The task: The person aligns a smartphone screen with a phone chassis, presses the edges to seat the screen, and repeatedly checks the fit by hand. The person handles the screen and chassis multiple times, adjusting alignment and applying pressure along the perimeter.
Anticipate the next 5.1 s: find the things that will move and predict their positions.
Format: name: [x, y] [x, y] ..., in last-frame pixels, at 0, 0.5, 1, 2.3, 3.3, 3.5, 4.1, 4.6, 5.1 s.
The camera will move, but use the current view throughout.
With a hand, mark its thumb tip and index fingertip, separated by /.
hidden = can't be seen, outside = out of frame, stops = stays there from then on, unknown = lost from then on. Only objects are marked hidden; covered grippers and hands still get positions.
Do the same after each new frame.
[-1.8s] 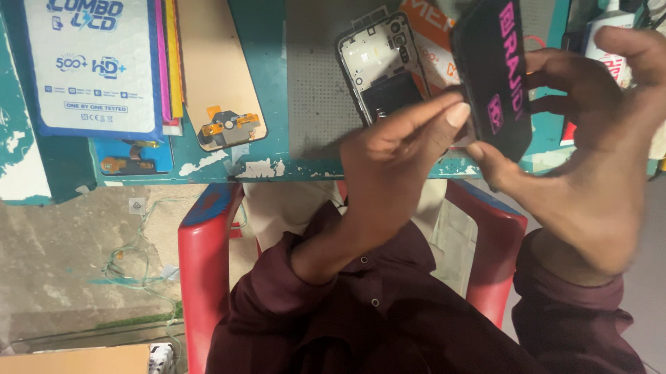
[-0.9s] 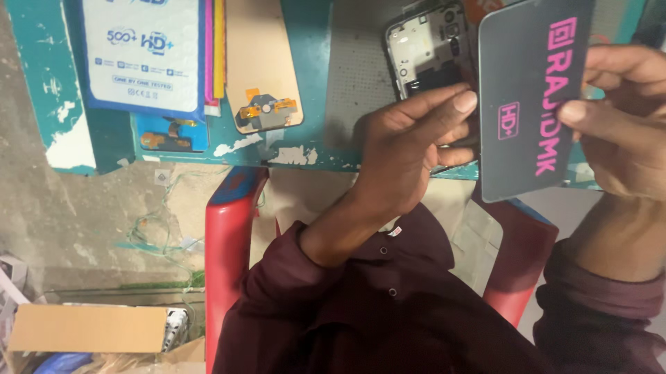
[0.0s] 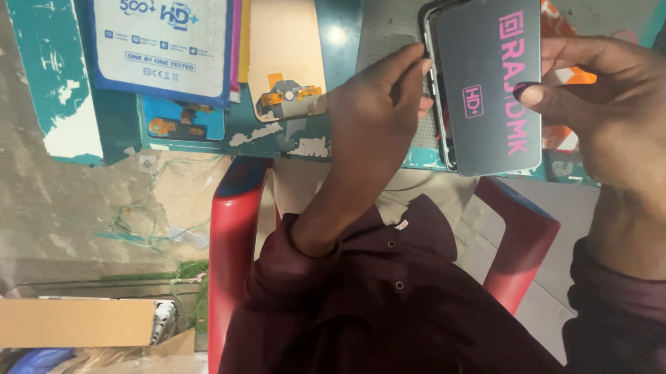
black phone screen with pink lettering: [489, 85] [480, 83] [478, 81] [475, 76] [472, 74] [473, 80] [471, 82] [498, 91] [475, 199]
open phone chassis with silver rim: [441, 91] [431, 91] [431, 89] [427, 85] [425, 84] [425, 86] [427, 91] [447, 100] [469, 199]
left hand: [426, 63]/[423, 46] [426, 62]/[427, 42] [424, 65]/[426, 43] [420, 63]/[418, 42] [419, 64]/[418, 41] [419, 62]/[413, 39] [445, 65]/[425, 34] [456, 76]/[452, 45] [441, 188]/[435, 161]
right hand: [524, 92]/[529, 51] [513, 87]/[514, 52] [507, 82]/[516, 51] [511, 85]/[518, 56] [500, 80]/[508, 48] [502, 90]/[510, 57] [495, 87]/[511, 43] [527, 101]/[547, 55] [546, 194]/[532, 144]

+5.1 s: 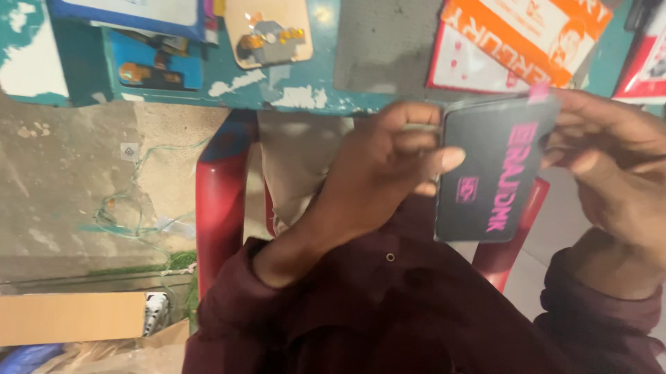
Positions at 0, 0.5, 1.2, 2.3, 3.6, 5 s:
black phone screen with pink lettering: [491, 169] [452, 250] [453, 261] [441, 249] [421, 238] [406, 236]
open phone chassis with silver rim: [484, 169] [446, 231] [452, 246] [437, 227] [430, 223] [408, 233]
left hand: [452, 158]/[444, 127] [431, 254]/[425, 215] [428, 251]/[439, 229] [403, 213]/[421, 219] [377, 203]/[396, 209] [356, 193]/[373, 198]
right hand: [577, 159]/[562, 99] [499, 224]/[482, 215] [497, 255]/[479, 242] [463, 255]/[470, 228] [447, 266]/[458, 242] [437, 285]/[446, 265]

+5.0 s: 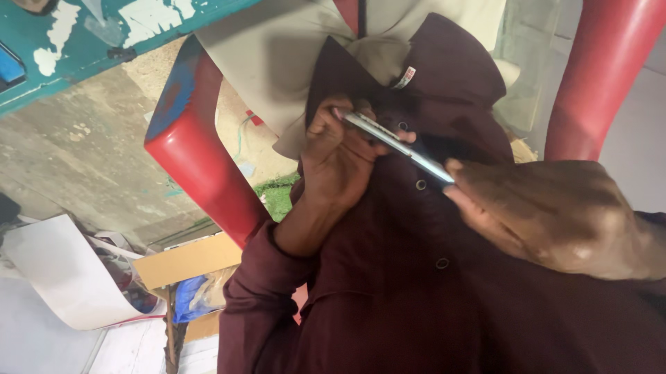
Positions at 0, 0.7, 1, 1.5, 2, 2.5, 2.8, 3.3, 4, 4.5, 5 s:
black phone screen with pink lettering: [401, 152] [405, 149] [401, 145] [459, 128] [432, 142] [441, 154] [435, 157] [437, 157] [446, 172] [450, 186] [444, 172]
open phone chassis with silver rim: [403, 148] [407, 145] [404, 141] [463, 128] [434, 119] [442, 149] [436, 152] [436, 152] [445, 162] [448, 173] [442, 160]
left hand: [325, 115]/[349, 113] [320, 115]/[334, 107] [314, 110]/[332, 111] [412, 52]/[441, 53] [398, 110]/[416, 124] [403, 166]/[412, 134] [408, 169]/[414, 141] [405, 163]/[409, 140] [417, 174]/[422, 144] stops
right hand: [455, 204]/[461, 179] [483, 205]/[491, 170] [488, 211]/[492, 187] [574, 91]/[522, 55] [532, 118]/[514, 107] [499, 144]/[478, 122] [477, 157]/[462, 138] [472, 157]/[467, 143] [491, 181]/[473, 156] [480, 195]/[482, 187] [461, 180]/[450, 166]

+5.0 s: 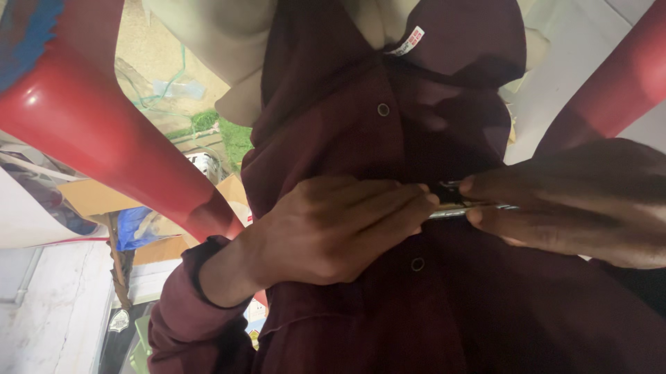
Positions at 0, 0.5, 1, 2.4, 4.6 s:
black phone screen with pink lettering: [445, 216] [464, 241] outside [576, 319] [431, 315]
open phone chassis with silver rim: [445, 199] [465, 214] [626, 325] [585, 302] [430, 308]
left hand: [416, 231]/[426, 202] [447, 272]/[464, 241] unknown
right hand: [460, 216]/[447, 184] [534, 213]/[513, 169] outside [618, 256]/[638, 258] unknown

